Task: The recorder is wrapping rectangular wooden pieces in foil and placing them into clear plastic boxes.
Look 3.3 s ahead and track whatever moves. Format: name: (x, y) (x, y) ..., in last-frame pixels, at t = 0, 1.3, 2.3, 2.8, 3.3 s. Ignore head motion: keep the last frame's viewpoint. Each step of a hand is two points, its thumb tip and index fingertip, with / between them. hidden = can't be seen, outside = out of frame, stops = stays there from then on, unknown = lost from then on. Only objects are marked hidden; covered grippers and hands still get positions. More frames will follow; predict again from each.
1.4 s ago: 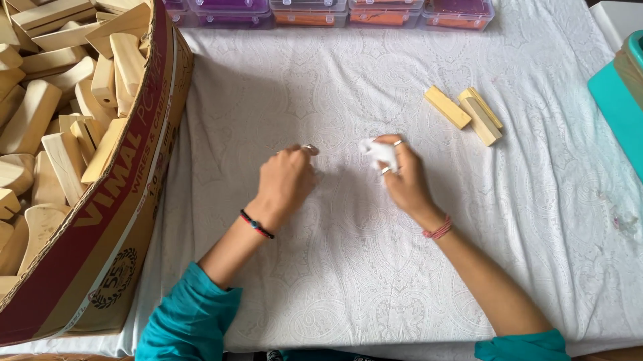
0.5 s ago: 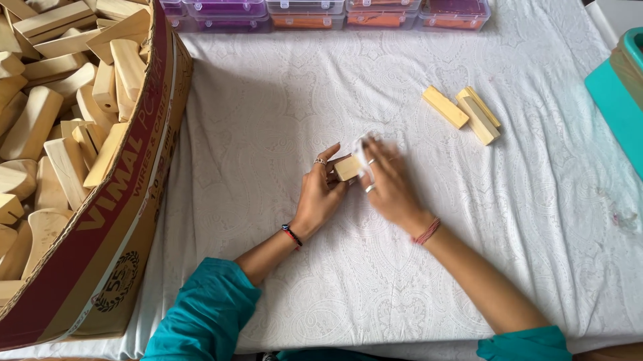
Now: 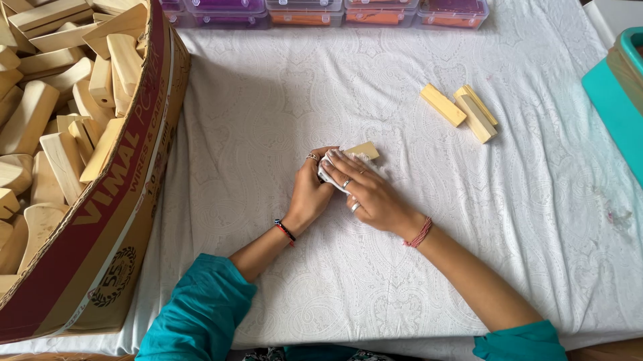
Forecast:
white cloth rag: (337, 170) (354, 153) (380, 138) (364, 143) (329, 151)
slotted wooden block: (360, 153) (346, 169) (358, 164) (352, 162) hidden
left hand: (337, 176)/(336, 150) (343, 176)/(348, 155) (348, 179)/(337, 147) (340, 175)/(334, 144) (336, 171)/(345, 161)
right hand: (356, 181)/(336, 156) (373, 163)/(368, 151) (390, 147)/(390, 143) (374, 156)/(366, 151) (344, 188)/(346, 149)

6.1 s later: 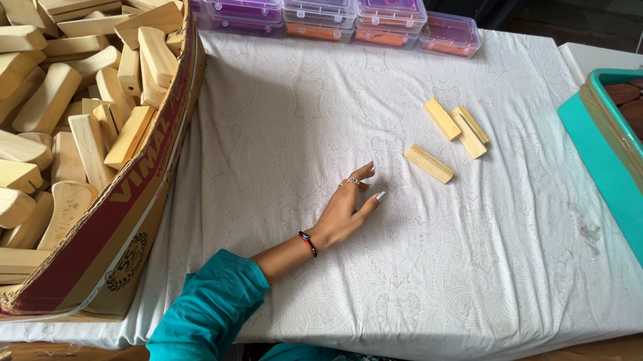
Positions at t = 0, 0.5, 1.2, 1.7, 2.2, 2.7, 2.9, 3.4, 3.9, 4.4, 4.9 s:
white cloth rag: hidden (444, 212) (610, 325) (623, 316) (637, 307) (340, 171) (334, 183) (353, 166) (352, 187) (351, 207) (362, 191)
clear hinged plastic box: hidden (356, 92) (367, 143) (353, 137) (345, 136) (340, 144) (356, 151) (353, 150) (360, 153) (354, 154) (348, 151)
clear hinged plastic box: hidden (437, 137) (615, 181) hidden hidden hidden hidden hidden hidden hidden hidden
left hand: (379, 196)/(367, 164) (325, 146)/(328, 129) (321, 142)/(336, 128) (317, 135)/(327, 125) (320, 141)/(331, 134) (310, 145)/(323, 137) (322, 151)/(335, 142) (321, 151)/(326, 148) (322, 152)/(331, 147) (319, 151)/(329, 147) (315, 149)/(328, 145)
right hand: (613, 319)/(635, 309) (444, 169)/(449, 168) (609, 237)/(605, 230) unknown

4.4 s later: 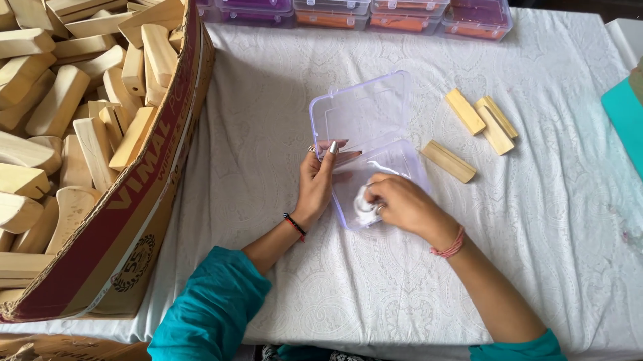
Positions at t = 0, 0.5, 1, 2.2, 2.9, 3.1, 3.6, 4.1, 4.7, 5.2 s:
white cloth rag: (367, 206) (378, 188) (375, 116) (444, 112) (393, 162) (367, 167) (415, 145) (379, 162) (433, 93) (451, 93)
clear hinged plastic box: (370, 150) (363, 147) (387, 185) (380, 173) (380, 175) (384, 170) (381, 173) (349, 126) (373, 141) (382, 135)
left hand: (332, 147)/(343, 142) (329, 145)/(343, 141) (335, 154)/(363, 153) (347, 164)/(353, 154) (359, 170)/(337, 127) (357, 164)/(339, 126) (351, 163)/(355, 142) (353, 161)/(365, 156) (361, 164)/(373, 170) (363, 168)/(373, 165)
right hand: (378, 205)/(368, 196) (387, 192)/(379, 181) (383, 163)/(364, 137) (442, 145)/(439, 137) (401, 178)/(399, 174) (376, 187)/(379, 182) (428, 150)/(424, 138) (355, 211)/(381, 158) (411, 149)/(427, 95) (432, 133)/(448, 100)

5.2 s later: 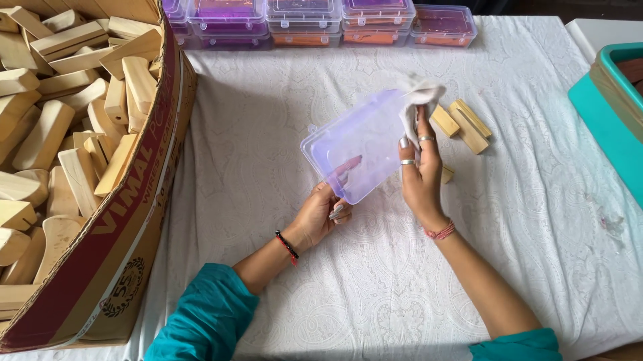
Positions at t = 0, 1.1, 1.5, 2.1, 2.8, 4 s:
white cloth rag: (418, 102) (453, 143) (388, 168) (384, 160) hidden (61, 189)
clear hinged plastic box: (360, 145) (342, 153) (334, 186) (352, 193) (218, 170) (209, 165)
left hand: (344, 179)/(353, 175) (306, 147)/(308, 138) (309, 165)/(306, 158) (324, 170)/(313, 144) (207, 227)/(202, 192) outside
right hand: (404, 141)/(417, 108) (462, 127)/(454, 128) (395, 173)/(376, 153) (374, 182)/(354, 154) (373, 183)/(370, 177) (70, 218)/(85, 188)

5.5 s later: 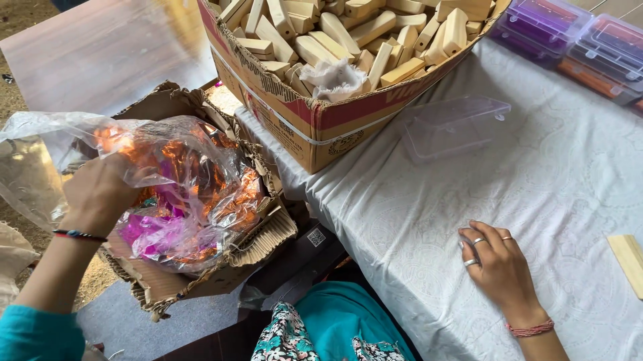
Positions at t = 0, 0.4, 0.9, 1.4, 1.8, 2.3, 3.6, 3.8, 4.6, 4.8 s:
slotted wooden block: (629, 263) (629, 263) (629, 263) (629, 263) (629, 263) (629, 263) outside (574, 202) (529, 213) (528, 205)
yellowish wooden block: outside outside outside outside outside outside (638, 235) (595, 206) (572, 211) (541, 212)
orange and silver foil sheet: (131, 152) (173, 167) (522, 227) (531, 228) (517, 238) (508, 233) (507, 238) (505, 240) (514, 230) (514, 230)
left hand: (147, 171)/(130, 175) (175, 204)/(161, 200) (523, 194)/(526, 211) (560, 233)/(580, 220) (510, 272)/(540, 245) (517, 259)/(548, 228) (520, 265)/(548, 242) (518, 266)/(540, 222) (518, 213)/(526, 202) (514, 187)/(525, 195)
right hand: (462, 244)/(462, 232) (463, 248)/(462, 235) (557, 250)/(553, 227) (557, 257)/(558, 254) (630, 274)/(632, 267) outside (642, 249)/outside (577, 221)/(590, 211) (555, 227)/(569, 215) (536, 233)/(553, 210)

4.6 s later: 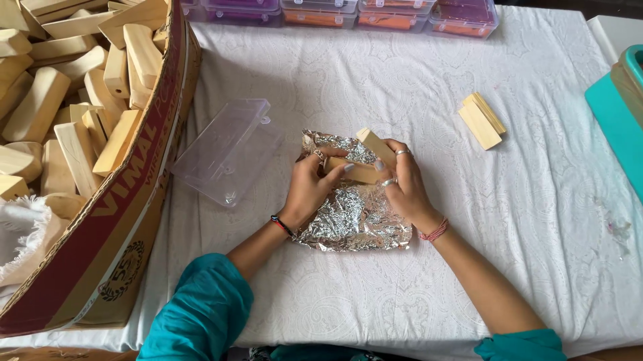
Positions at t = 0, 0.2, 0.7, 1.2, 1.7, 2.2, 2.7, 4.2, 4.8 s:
slotted wooden block: (352, 171) (346, 164) (356, 172) (352, 162) (352, 156) (352, 159) (356, 175) hidden hidden
yellowish wooden block: (377, 146) (359, 163) (355, 162) (354, 151) (350, 145) (355, 152) (356, 172) hidden hidden
orange and silver foil sheet: (354, 196) (354, 196) (354, 196) (357, 193) (349, 193) (348, 196) (353, 200) (343, 194) (340, 198)
left hand: (346, 171)/(345, 156) (327, 152)/(340, 148) (343, 185)/(350, 152) (347, 183)/(338, 141) (334, 166)/(337, 138) (334, 170)/(343, 147) (341, 182)/(345, 157) (341, 242)/(340, 208) (338, 237)/(348, 226)
right hand: (377, 165)/(378, 146) (369, 177)/(365, 151) (366, 184)/(360, 156) (367, 171)/(358, 150) (360, 168)/(356, 147) (367, 168)/(372, 139) (370, 183)/(370, 163) (358, 193)/(358, 168) (357, 191)/(357, 171)

